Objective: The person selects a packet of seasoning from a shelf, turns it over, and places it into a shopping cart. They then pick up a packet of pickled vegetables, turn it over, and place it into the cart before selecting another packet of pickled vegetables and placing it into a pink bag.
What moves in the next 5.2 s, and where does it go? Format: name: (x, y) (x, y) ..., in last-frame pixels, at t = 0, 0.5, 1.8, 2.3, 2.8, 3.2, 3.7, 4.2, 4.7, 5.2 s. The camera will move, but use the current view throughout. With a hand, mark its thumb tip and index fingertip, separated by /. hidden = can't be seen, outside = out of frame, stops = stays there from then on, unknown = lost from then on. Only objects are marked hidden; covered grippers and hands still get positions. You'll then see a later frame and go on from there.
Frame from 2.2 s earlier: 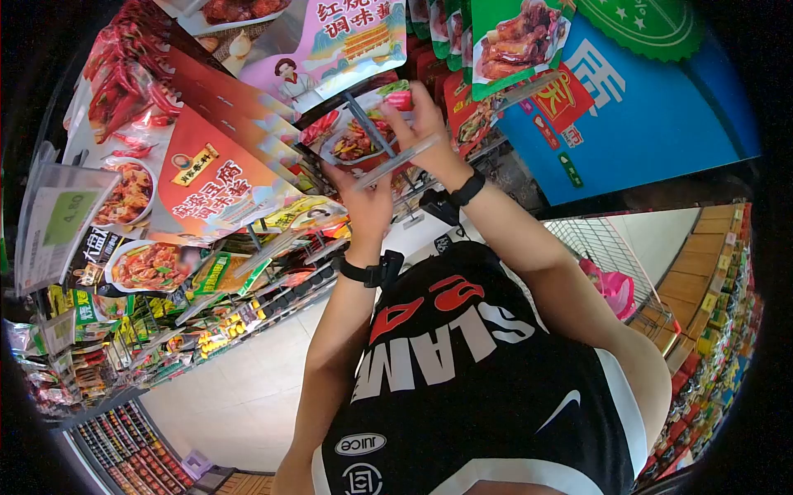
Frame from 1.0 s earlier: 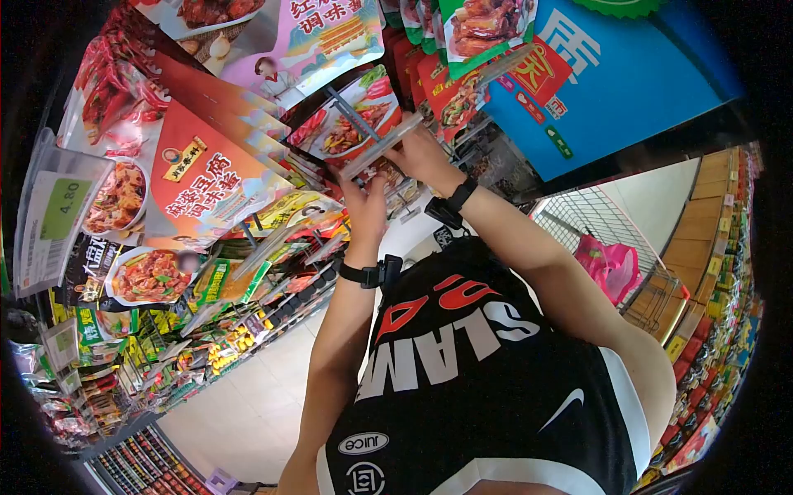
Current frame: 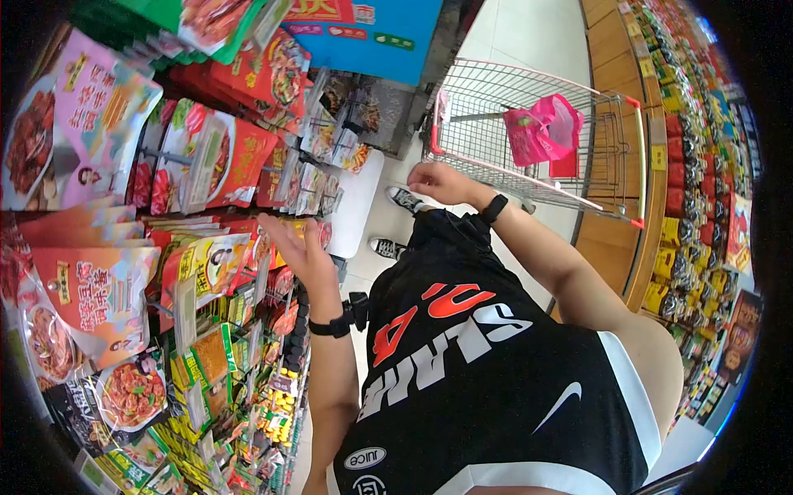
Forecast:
red and white seasoning packet: hidden hidden (474, 115) (499, 107) (430, 153) (386, 176) (298, 187) (261, 190) (252, 184) (236, 183)
left hand: (309, 221)/(262, 216) (388, 218)/(387, 209) (459, 184)/(455, 179) (477, 184)/(438, 150) (429, 202)/(423, 197) (414, 201)/(390, 192) (355, 198)/(328, 191) (304, 203)/(272, 196) (296, 203)/(273, 192) (282, 201)/(265, 194)
right hand: (414, 188)/(413, 186) (448, 137)/(444, 134) (463, 122)/(468, 118) (476, 117)/(472, 119) (442, 130)/(426, 125) (428, 175)/(398, 163) (354, 173)/(332, 162) (315, 173)/(299, 162) (302, 173)/(287, 158) (288, 173)/(276, 159)

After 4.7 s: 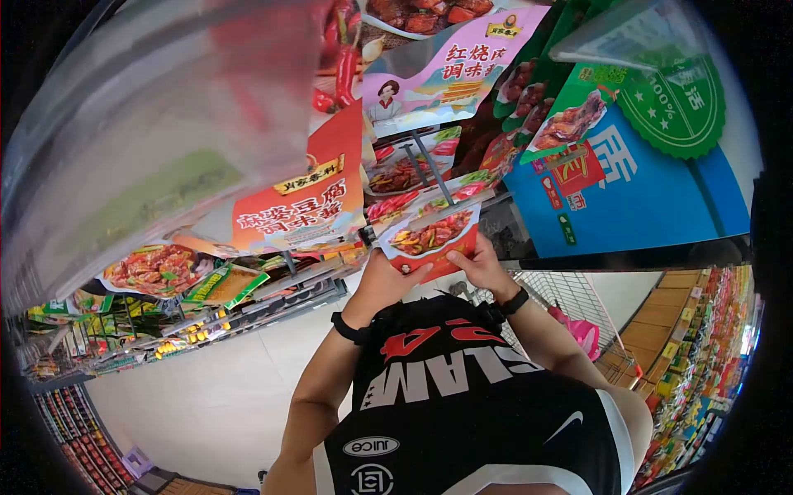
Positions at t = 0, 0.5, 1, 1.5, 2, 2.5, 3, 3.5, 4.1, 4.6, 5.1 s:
red and white seasoning packet: (430, 235) (420, 220) (417, 211) (410, 196) (405, 193) (408, 187) stops
left hand: (428, 269)/(418, 242) (420, 257)/(412, 237) (401, 257)/(396, 244) (394, 242)/(389, 235) (389, 231)/(383, 232) (391, 239)/(383, 235) (405, 254)/(373, 231) (433, 279)/(395, 254) (471, 315)/(464, 295) (467, 346)/(460, 328) (480, 341)/(478, 324)
right hand: (449, 253)/(447, 231) (440, 243)/(440, 222) (436, 230)/(437, 216) (434, 213)/(441, 200) (431, 205)/(437, 194) (436, 212)/(442, 196) (453, 232)/(463, 196) (491, 287)/(487, 275) (533, 291)/(528, 291) (513, 259)/(515, 252) (519, 257)/(518, 255)

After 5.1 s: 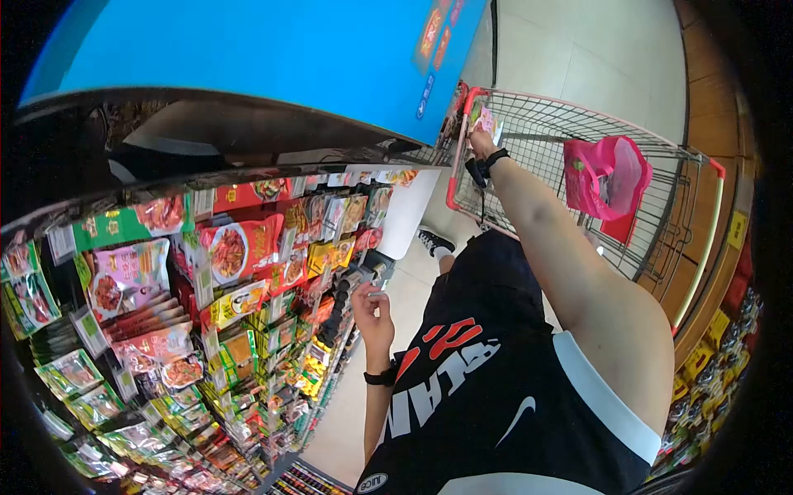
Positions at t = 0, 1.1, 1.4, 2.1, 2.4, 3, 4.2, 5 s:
pink sauce packet: (481, 121) (479, 127) (477, 138) (307, 307) (291, 310) (223, 329) (132, 313) (131, 291)
left hand: (385, 296)/(369, 284) (401, 277)/(392, 263) (398, 276)/(390, 264) (397, 298)/(367, 270) (352, 305)/(358, 307) (270, 326)/(265, 318) (284, 351)/(287, 318) (279, 352)/(284, 316)
right hand: (469, 131)/(467, 131) (466, 137)/(468, 143) (478, 143)/(478, 148) (319, 310)/(313, 306) (305, 344)/(295, 344) (252, 329)/(237, 308) (145, 309)/(130, 270) (145, 283)/(131, 256)

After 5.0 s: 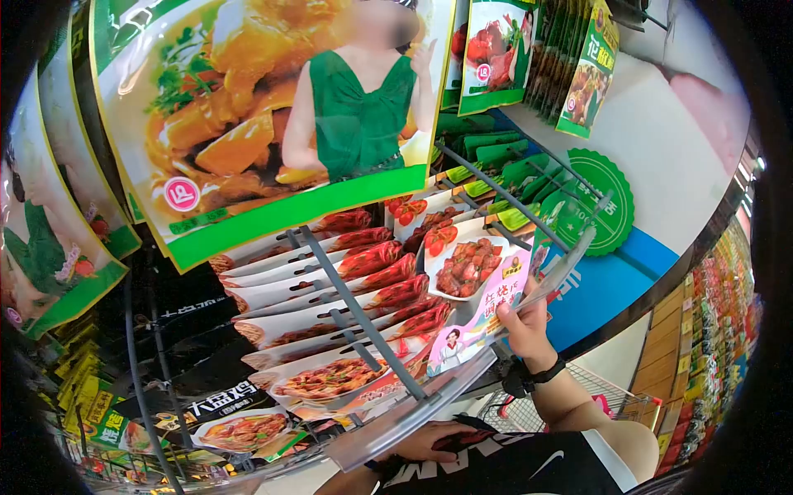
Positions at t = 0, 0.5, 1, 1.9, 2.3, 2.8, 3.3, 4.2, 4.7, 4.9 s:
pink sauce packet: (473, 291) (457, 263) (464, 292) (464, 292) (464, 292) (464, 292) (464, 292) (464, 292) (464, 292) hidden
pink sauce packet: hidden hidden hidden hidden (522, 374) (526, 373) (575, 387) (489, 403) (494, 349) (503, 316)
left hand: (455, 461)/(476, 428) (451, 463)/(472, 431) (466, 465)/(488, 431) (564, 448)/(555, 438) (558, 450)/(552, 439) (559, 446)/(552, 435) (534, 439)/(535, 413) (493, 438)/(484, 427) (460, 481)/(460, 472) (453, 481)/(451, 469)
right hand: (499, 307)/(503, 274) (474, 286)/(478, 253) (461, 323)/(473, 277) (534, 394)/(532, 396) (507, 382)/(514, 374) (519, 385)/(518, 383) (565, 395)/(559, 393) (508, 432)/(505, 411) (506, 368)/(502, 353) (506, 341)/(502, 322)

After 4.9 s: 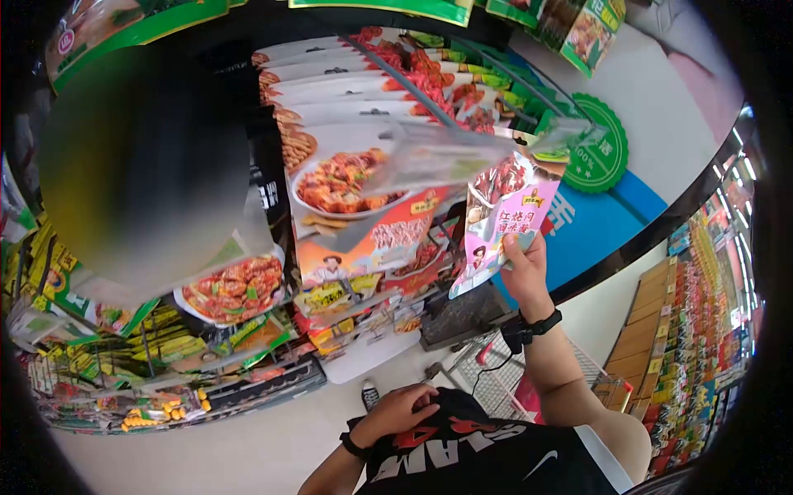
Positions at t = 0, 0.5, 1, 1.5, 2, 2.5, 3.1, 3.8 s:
pink sauce packet: (506, 210) (526, 202) (519, 195) (493, 175) (472, 170) (479, 171) stops
left hand: (436, 407)/(434, 394) (424, 381)/(423, 368) (431, 379)/(430, 367) (427, 385)/(426, 371) (449, 395)/(446, 381) (498, 400)/(498, 385) (528, 401)/(525, 391) (523, 410)/(518, 400)
right hand: (507, 236)/(504, 218) (518, 227)/(518, 210) (521, 221)/(518, 202) (494, 195)/(489, 190) (482, 186)/(478, 181) (525, 282)/(526, 248) (509, 350)/(505, 353) (504, 319)/(497, 323)

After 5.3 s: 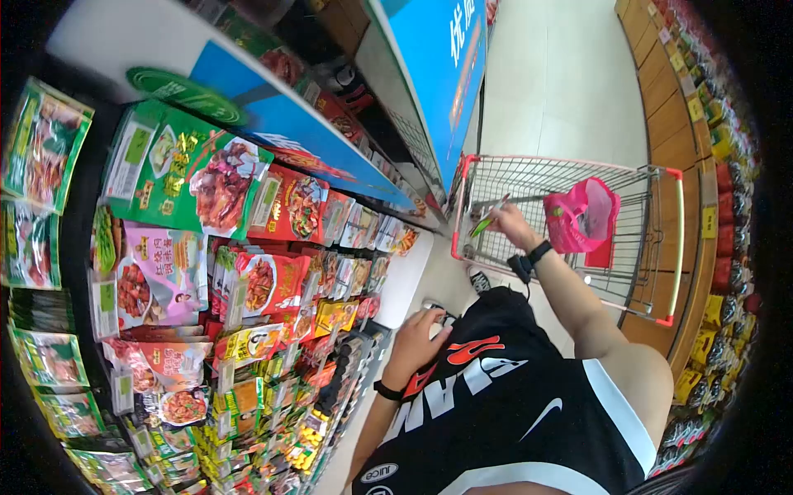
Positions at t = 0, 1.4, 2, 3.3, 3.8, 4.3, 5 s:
pink sauce packet: (488, 217) (230, 318) (216, 263) (179, 266) (183, 269) (172, 264) (171, 270)
left hand: (448, 328)/(441, 314) (276, 368)/(260, 346) (189, 380)/(173, 333) (212, 360)/(177, 327) (213, 362)/(173, 332) (214, 363)/(171, 340) (225, 352)/(181, 336)
right hand: (490, 211)/(487, 213) (253, 321)/(250, 310) (206, 293)/(208, 270) (201, 280)/(200, 253) (203, 280)/(205, 245) (194, 278)/(196, 249) (194, 270)/(186, 250)

